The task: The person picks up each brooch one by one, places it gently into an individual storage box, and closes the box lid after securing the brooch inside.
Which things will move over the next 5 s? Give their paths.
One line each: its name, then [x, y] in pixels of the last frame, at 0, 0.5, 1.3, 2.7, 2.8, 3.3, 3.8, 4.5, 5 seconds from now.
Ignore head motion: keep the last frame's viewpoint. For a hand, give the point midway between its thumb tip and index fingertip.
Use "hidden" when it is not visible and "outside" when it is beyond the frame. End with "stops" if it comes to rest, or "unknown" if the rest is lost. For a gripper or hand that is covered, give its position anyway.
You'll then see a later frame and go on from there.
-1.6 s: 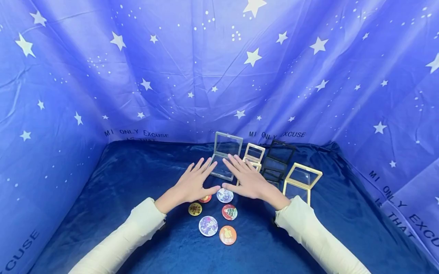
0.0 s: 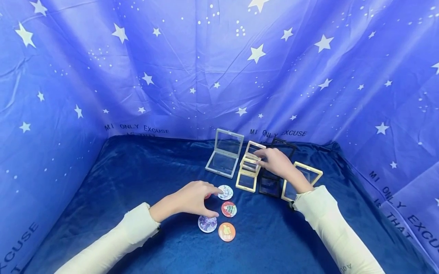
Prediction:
red Christmas tree brooch: [229, 209] [229, 209] [230, 210] [227, 207] [226, 206] [224, 198] [226, 195] [233, 196] [242, 197]
small yellow hinged display box: [248, 174] [248, 173] [248, 173] [248, 172] [248, 172] [251, 177] [252, 189] [250, 194] [251, 194]
left hand: [226, 205] [235, 211] [238, 214] [234, 211] [233, 210] [233, 202] [235, 199] [243, 198] [251, 200]
right hand: [260, 158] [260, 161] [264, 163] [260, 158] [260, 158] [264, 164] [261, 174] [258, 180] [258, 180]

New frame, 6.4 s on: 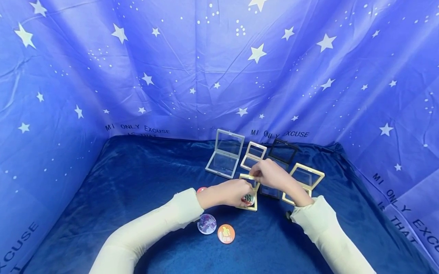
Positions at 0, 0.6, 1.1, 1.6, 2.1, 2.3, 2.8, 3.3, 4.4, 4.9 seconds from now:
left hand: [257, 202] [256, 198] [254, 199] [256, 200] [256, 200] [256, 200] [259, 198] [259, 179] [250, 172] [246, 176]

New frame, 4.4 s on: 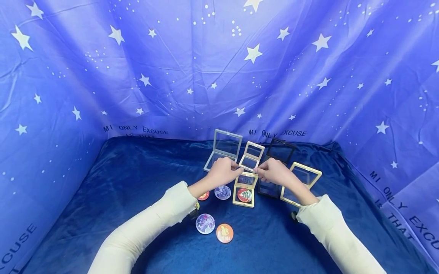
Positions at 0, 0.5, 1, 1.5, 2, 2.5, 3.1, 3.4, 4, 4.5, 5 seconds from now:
red Christmas tree brooch: [244, 196] [244, 196] [244, 196] [244, 196] [244, 196] [244, 196] [243, 189] [244, 187] [243, 185] stops
left hand: [248, 171] [243, 175] [245, 177] [246, 177] [246, 182] [247, 185] [246, 181] [246, 180] [245, 179] [244, 182] [243, 185]
right hand: [261, 174] [260, 177] [258, 177] [258, 178] [258, 183] [256, 186] [255, 184] [255, 182] [254, 182] [254, 185] [255, 189]

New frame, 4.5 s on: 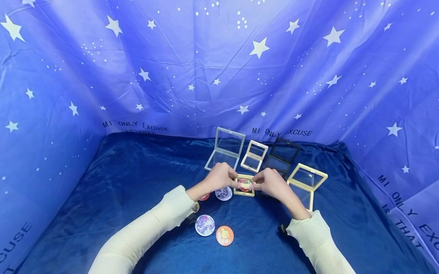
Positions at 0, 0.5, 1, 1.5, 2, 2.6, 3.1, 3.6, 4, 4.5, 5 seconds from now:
left hand: [246, 183] [245, 186] [244, 188] [244, 189] [244, 191] [243, 192] [242, 192] [242, 191] [242, 188] [243, 184] [244, 185]

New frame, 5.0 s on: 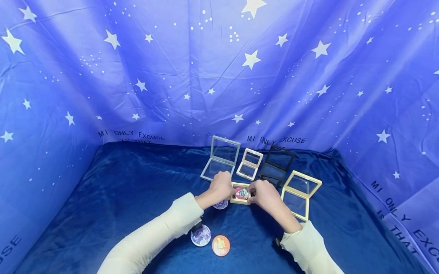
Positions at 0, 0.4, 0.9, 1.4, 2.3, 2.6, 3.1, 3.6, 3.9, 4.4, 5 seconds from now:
red Christmas tree brooch: [241, 194] [240, 194] [239, 189] [222, 177] [168, 160] [153, 163] [141, 171] [136, 172] stops
small yellow hinged display box: [240, 194] [239, 194] [237, 190] [221, 177] [168, 161] [152, 163] [139, 172] [135, 173] stops
small black hinged display box: [271, 182] [271, 182] [271, 182] [271, 182] [271, 182] [271, 182] [271, 182] [271, 182] [261, 189] [260, 191] [254, 188]
left hand: [240, 193] [239, 193] [235, 189] [219, 177] [164, 159] [149, 162] [136, 171] [130, 172] stops
right hand: [255, 201] [260, 185] [271, 169] [274, 174] [274, 177] [274, 177] [274, 177] [276, 176] [277, 176] [278, 176] [275, 172]

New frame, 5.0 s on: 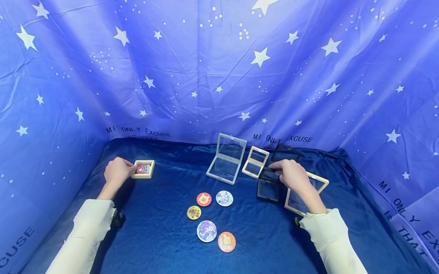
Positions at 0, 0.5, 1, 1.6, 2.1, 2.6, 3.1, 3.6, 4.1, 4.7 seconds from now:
small black hinged display box: [270, 186] [258, 185] [249, 187] [246, 189] stops
left hand: [138, 168] [138, 168] [139, 167] [138, 168] [138, 168] [138, 169] [150, 156] [205, 162] [236, 210] [236, 240]
right hand: [282, 170] [270, 169] [257, 171] [254, 174] stops

